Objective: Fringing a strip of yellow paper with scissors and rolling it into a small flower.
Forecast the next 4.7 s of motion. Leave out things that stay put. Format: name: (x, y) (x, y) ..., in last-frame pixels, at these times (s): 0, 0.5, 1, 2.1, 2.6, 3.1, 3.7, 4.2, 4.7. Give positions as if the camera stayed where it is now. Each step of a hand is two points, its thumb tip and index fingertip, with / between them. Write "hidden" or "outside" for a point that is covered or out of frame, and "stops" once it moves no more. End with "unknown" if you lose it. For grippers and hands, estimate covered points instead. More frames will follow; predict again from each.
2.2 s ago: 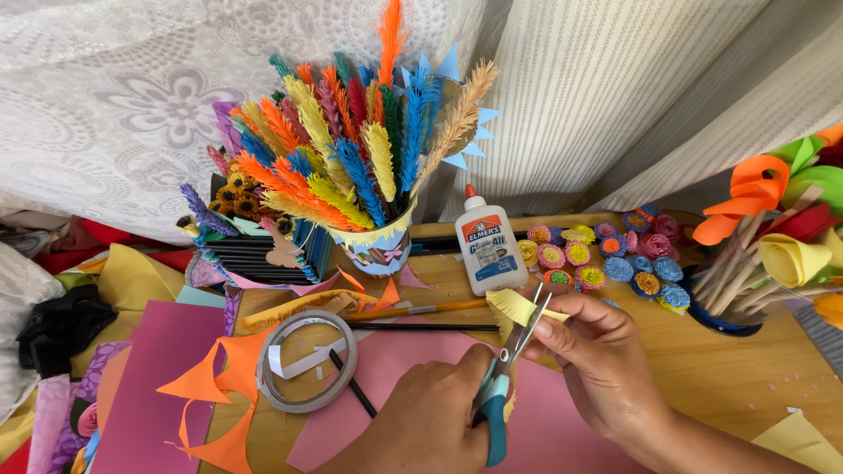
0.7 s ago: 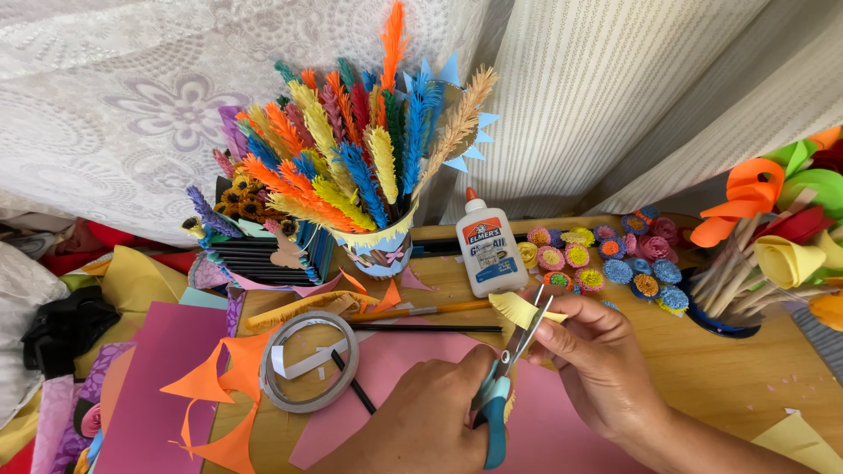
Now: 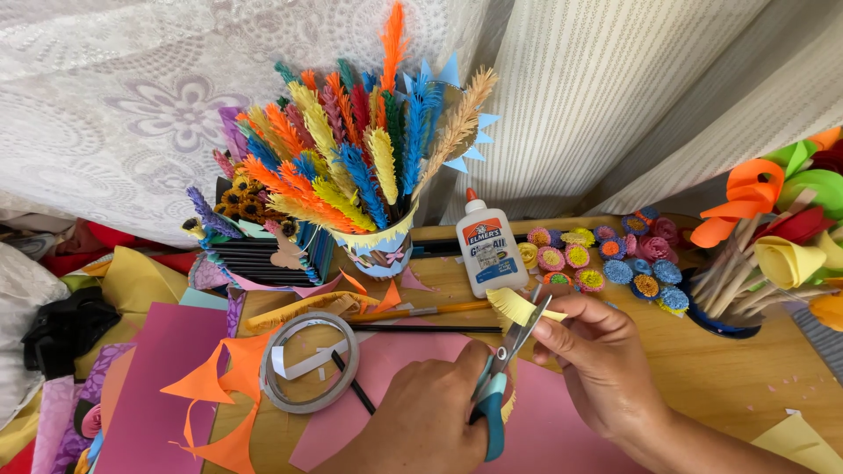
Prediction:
left hand: (496, 408)/(487, 388) (481, 423)/(497, 391) (486, 426)/(492, 397) (484, 414)/(492, 385) (485, 432)/(500, 402) (486, 421)/(503, 396) (488, 420)/(496, 391) (484, 425)/(501, 398) (477, 425)/(491, 393)

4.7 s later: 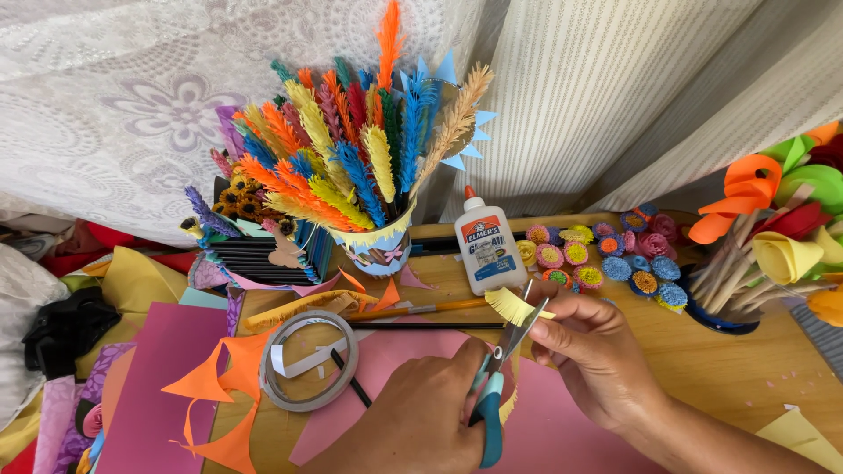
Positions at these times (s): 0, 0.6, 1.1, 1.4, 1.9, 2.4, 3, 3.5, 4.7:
left hand: (476, 424)/(490, 392) (487, 423)/(503, 401) (483, 417)/(497, 398) (488, 423)/(495, 392) (484, 422)/(499, 402) (490, 417)/(497, 400) (492, 416)/(487, 391) (491, 420)/(500, 401) (456, 407)/(457, 390)
right hand: (534, 328)/(542, 315) (535, 325)/(543, 319) (536, 324)/(545, 317) (535, 327)/(541, 315) (534, 325)/(541, 316) (535, 323)/(545, 313) (533, 327)/(545, 317) (535, 325)/(547, 317) (538, 325)/(530, 274)

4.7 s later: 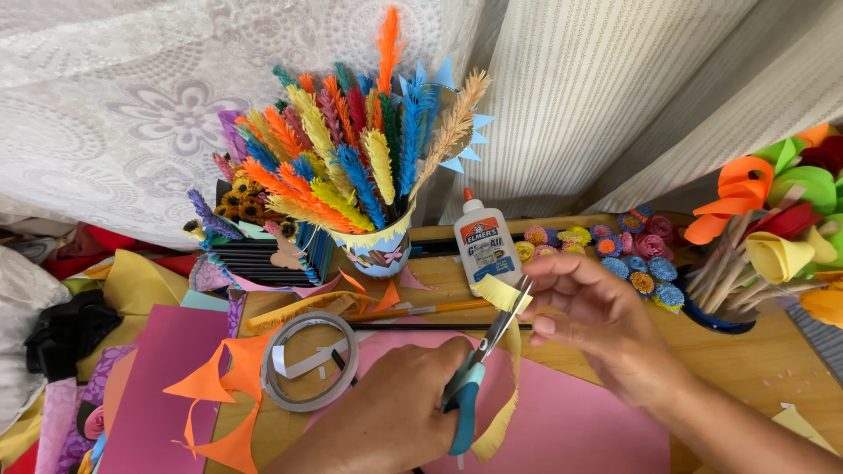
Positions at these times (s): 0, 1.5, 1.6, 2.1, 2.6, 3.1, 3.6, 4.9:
teal-handled scissors: (482, 350) (487, 368) stops
fringed yellow paper strip: (503, 296) (506, 314) stops
left hand: (457, 407)/(458, 390) (454, 430)/(455, 405) (456, 430)/(455, 405) (455, 429)/(451, 406) (458, 426)/(454, 400) (455, 433)/(449, 407) (455, 431)/(453, 404) (463, 426)/(457, 397)
right hand: (537, 325)/(529, 275) (540, 339)/(524, 322) (537, 339)/(524, 323) (537, 337)/(524, 320) (544, 336)/(522, 327) (542, 336)/(522, 324) (546, 340)/(524, 325) (546, 343)/(519, 323)

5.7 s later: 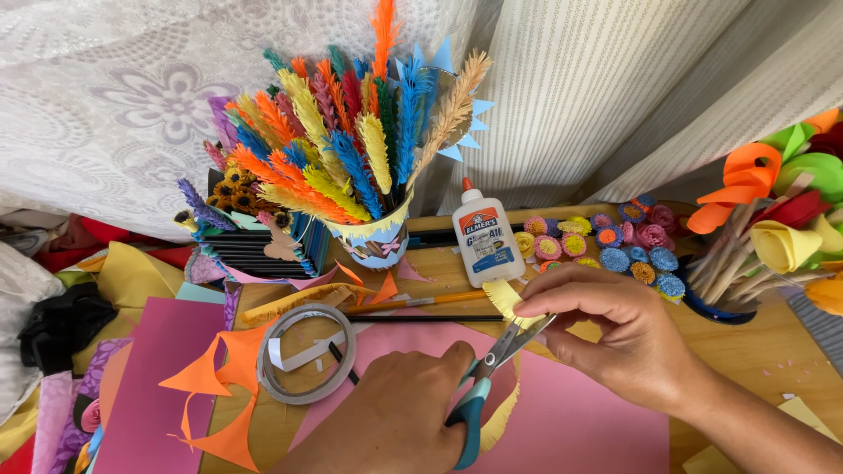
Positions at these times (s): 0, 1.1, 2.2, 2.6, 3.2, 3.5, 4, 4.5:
left hand: (459, 418)/(455, 390) (456, 422)/(452, 397) (456, 429)/(452, 399) (449, 424)/(450, 397) (453, 428)/(453, 397) (454, 426)/(452, 398) (452, 427)/(449, 401) (430, 418)/(426, 380)

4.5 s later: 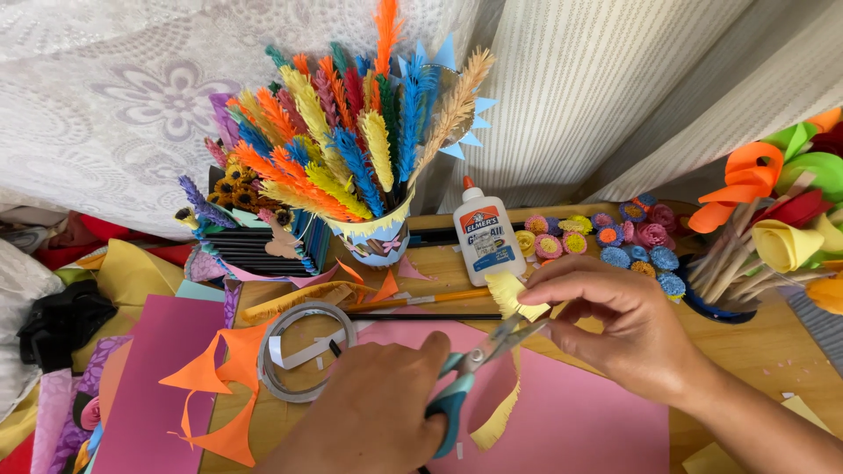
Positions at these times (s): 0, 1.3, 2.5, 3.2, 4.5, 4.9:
teal-handled scissors: (473, 361) (455, 385) stops
fringed yellow paper strip: (510, 298) (506, 350) (456, 290) (497, 312) (559, 362) (559, 369)
left hand: (430, 417)/(426, 379) (483, 374)/(499, 314) (446, 326)/(440, 273) (639, 361)/(622, 344) (589, 254)/(579, 266) (592, 241)/(576, 231)
right hand: (547, 325)/(523, 303) (526, 364)/(521, 331) (530, 245)/(532, 241) (626, 302)/(636, 295) (586, 332)/(591, 314) (578, 339)/(586, 325)

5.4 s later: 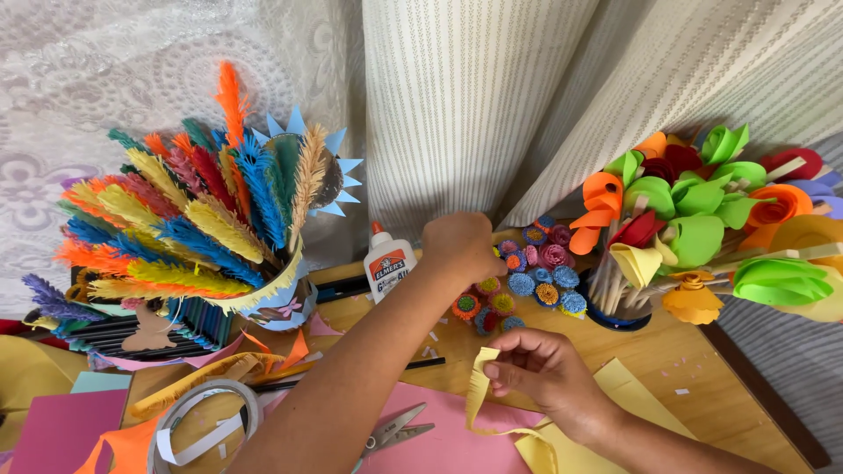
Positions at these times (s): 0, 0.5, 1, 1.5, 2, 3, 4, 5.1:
fringed yellow paper strip: (474, 404) (473, 404) (479, 393) (489, 381) (505, 375) (545, 390) (541, 392) (504, 427)
small rolled pale yellow paper flower: hidden (504, 274) (505, 306) (508, 322) (520, 318) (539, 322) (542, 324) (467, 264)
left hand: (505, 271)/(479, 255) (513, 264)/(507, 275) (495, 316)/(516, 297) (502, 340)/(523, 307) (519, 341)/(540, 304) (536, 343)/(521, 324) (530, 335)/(543, 312) (456, 256)/(464, 252)
right hand: (487, 372)/(492, 359) (487, 372)/(489, 355) (504, 350)/(501, 335) (519, 341)/(509, 327) (525, 339)/(528, 312) (556, 349)/(550, 338) (548, 351)/(545, 338) (489, 399)/(481, 403)

